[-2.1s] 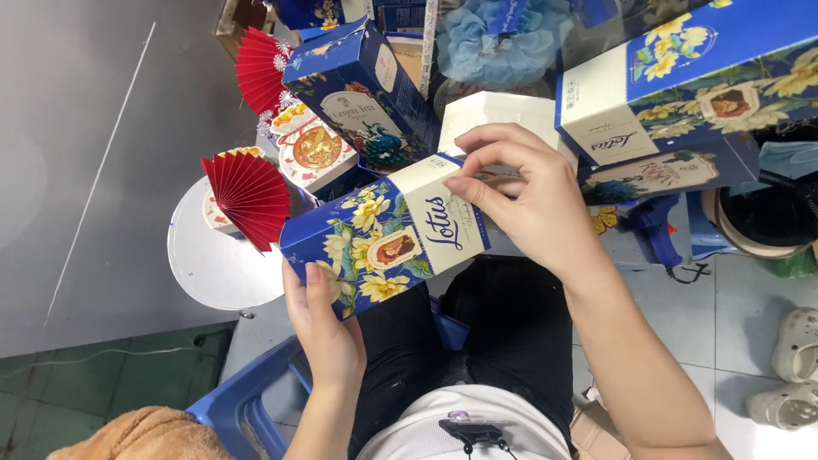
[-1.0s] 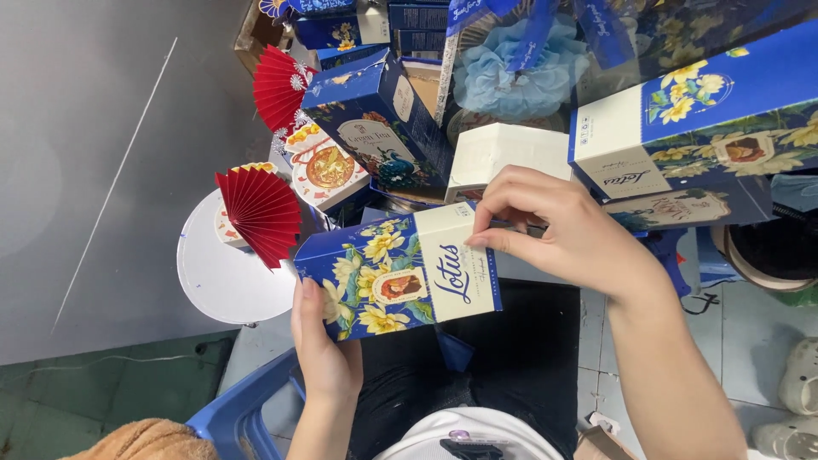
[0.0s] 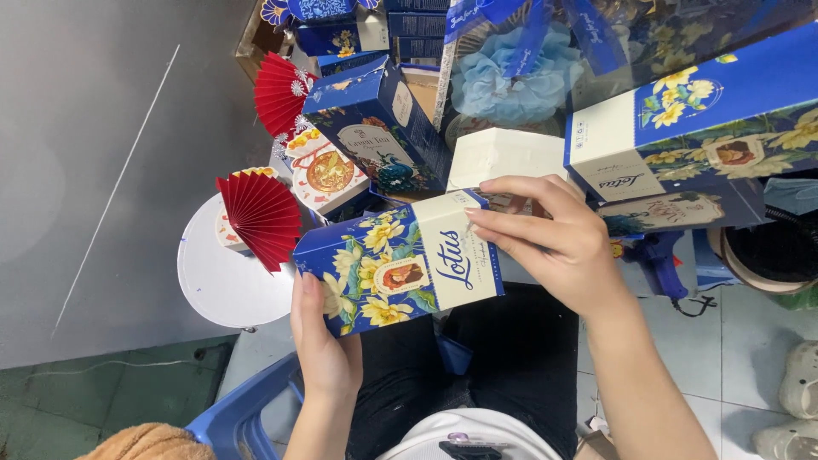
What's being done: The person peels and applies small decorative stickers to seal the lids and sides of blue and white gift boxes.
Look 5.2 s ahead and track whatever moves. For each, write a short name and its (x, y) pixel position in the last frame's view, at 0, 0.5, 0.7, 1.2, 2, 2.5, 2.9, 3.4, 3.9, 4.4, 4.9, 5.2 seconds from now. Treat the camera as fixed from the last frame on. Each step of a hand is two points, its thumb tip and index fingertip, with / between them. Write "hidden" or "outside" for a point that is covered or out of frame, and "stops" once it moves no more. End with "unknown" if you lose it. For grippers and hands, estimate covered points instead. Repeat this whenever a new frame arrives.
blue and cream floral Lotus gift box: (397, 262) (398, 258) (396, 251) (390, 233) (355, 199) (314, 212) (325, 210) (363, 221) (419, 247) (415, 244) (429, 194) (437, 175)
left hand: (310, 275)/(322, 249) (320, 270)/(314, 238) (319, 269)/(302, 232) (321, 262)/(285, 222) (277, 247)/(249, 209) (221, 271)/(226, 224) (226, 261)/(232, 220) (256, 261)/(275, 222) (313, 265)/(321, 231) (312, 256)/(318, 221) (309, 208)/(295, 144) (357, 190)/(305, 115)
right hand: (485, 231)/(471, 216) (477, 226)/(480, 225) (476, 212)/(477, 211) (481, 196)/(485, 199) (478, 241)/(479, 241) (523, 254)/(544, 229) (536, 249)/(527, 245) (537, 248)/(531, 244) (517, 224)/(515, 173) (515, 214)/(510, 182) (502, 257)/(540, 224) (491, 254)/(551, 208)

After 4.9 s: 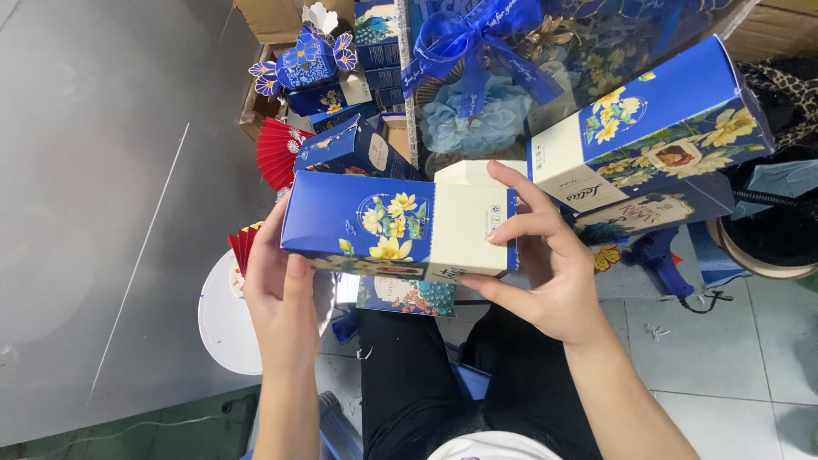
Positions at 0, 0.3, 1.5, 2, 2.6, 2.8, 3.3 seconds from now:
blue and cream floral Lotus gift box: (399, 227) (400, 211) (389, 147) (396, 150) (403, 145) (408, 150) (409, 155)
left hand: (295, 253)/(284, 200) (334, 232)/(284, 177) (381, 156)/(380, 156) (397, 161)/(395, 148) (392, 158)/(384, 163) (391, 162)/(378, 181) (394, 154)/(377, 176)
right hand: (472, 274)/(496, 241) (463, 273)/(500, 226) (439, 216)/(463, 182) (445, 218)/(470, 184) (458, 209)/(473, 199) (457, 213)/(475, 206) (444, 220)/(492, 203)

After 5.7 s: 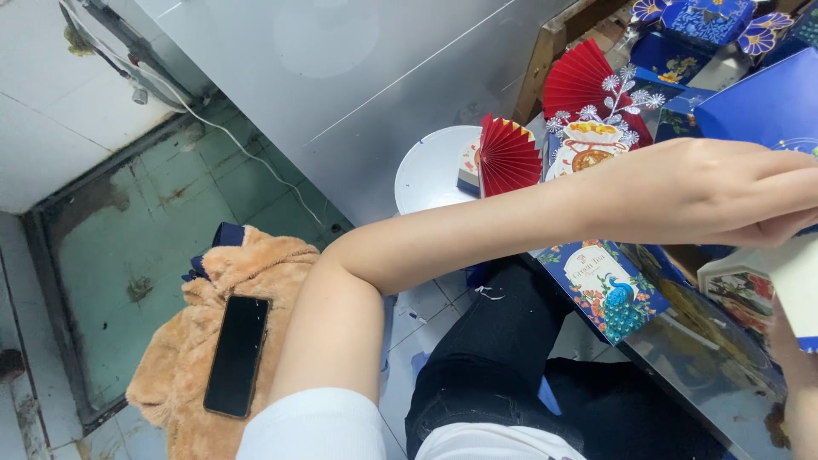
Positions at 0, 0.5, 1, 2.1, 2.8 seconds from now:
blue and cream floral Lotus gift box: hidden hidden outside outside (817, 236)
left hand: (803, 202)/outside (816, 251)/outside (799, 231)/(812, 207) (660, 225)/(665, 218) (788, 234)/(779, 235)

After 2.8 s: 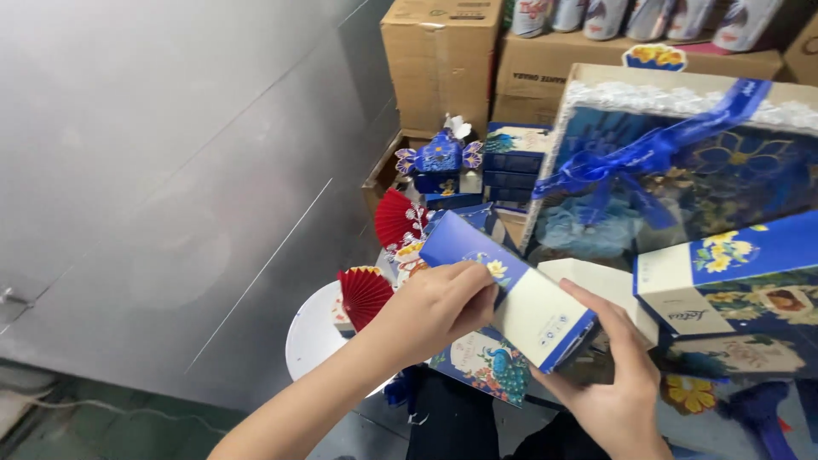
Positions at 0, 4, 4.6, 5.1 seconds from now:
blue and cream floral Lotus gift box: (507, 289) hidden (471, 370) (494, 373)
left hand: (491, 297)/(483, 302) (445, 394)/(437, 370) (459, 404)/(450, 375) (478, 388)/(479, 369)

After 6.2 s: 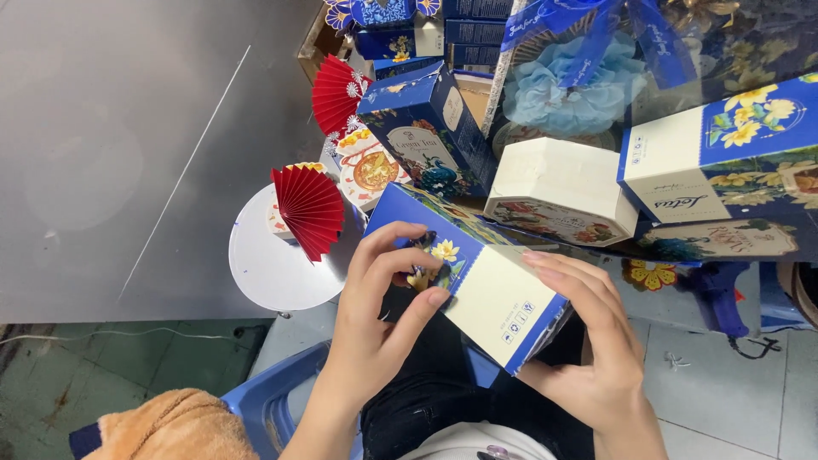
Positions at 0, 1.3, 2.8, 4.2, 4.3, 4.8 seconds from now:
blue and cream floral Lotus gift box: (465, 275) (467, 280) (463, 292) (471, 270) stops
left hand: (438, 288)/(442, 270) (459, 337)/(448, 269) (457, 358)/(446, 286) (462, 320)/(451, 265) stops
right hand: (495, 350)/(545, 271) (502, 354)/(557, 259) (500, 360)/(535, 265) (507, 339)/(556, 247) (508, 340)/(553, 247) (510, 335)/(547, 247)

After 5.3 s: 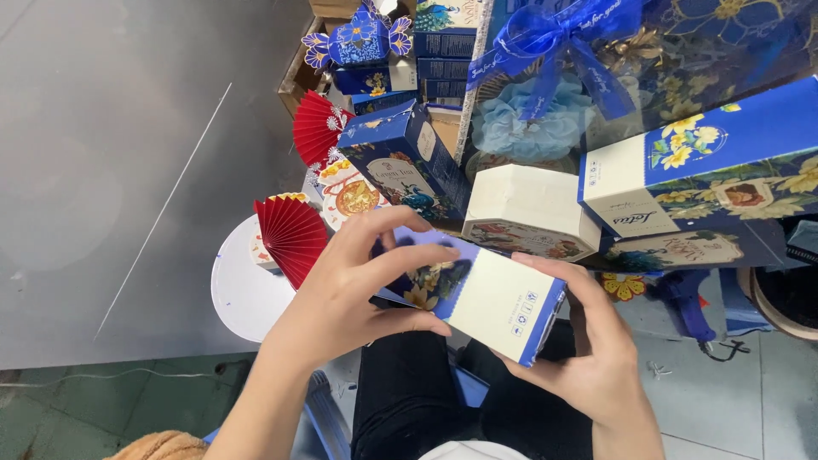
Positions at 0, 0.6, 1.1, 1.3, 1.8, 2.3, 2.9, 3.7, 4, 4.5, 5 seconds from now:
blue and cream floral Lotus gift box: (463, 289) (461, 285) (457, 282) (459, 282) (451, 289) (461, 288) (463, 294) (490, 262) (509, 250) (549, 237) (512, 247)
left hand: (449, 329)/(448, 258) (447, 305)/(440, 276) (452, 297)/(441, 278) (451, 291)/(438, 274) (439, 302)/(432, 282) (433, 330)/(422, 305) (445, 304)/(440, 290) (423, 283)/(426, 275) (412, 281)/(392, 271) (308, 271)/(312, 277) (335, 315)/(340, 310)
right hand: (498, 350)/(536, 261) (495, 350)/(534, 260) (491, 348)/(530, 263) (492, 348)/(534, 264) (486, 355)/(528, 269) (491, 357)/(541, 264) (499, 357)/(541, 268) (519, 333)/(583, 251) (547, 326)/(621, 247) (581, 310)/(663, 242) (551, 321)/(625, 244)

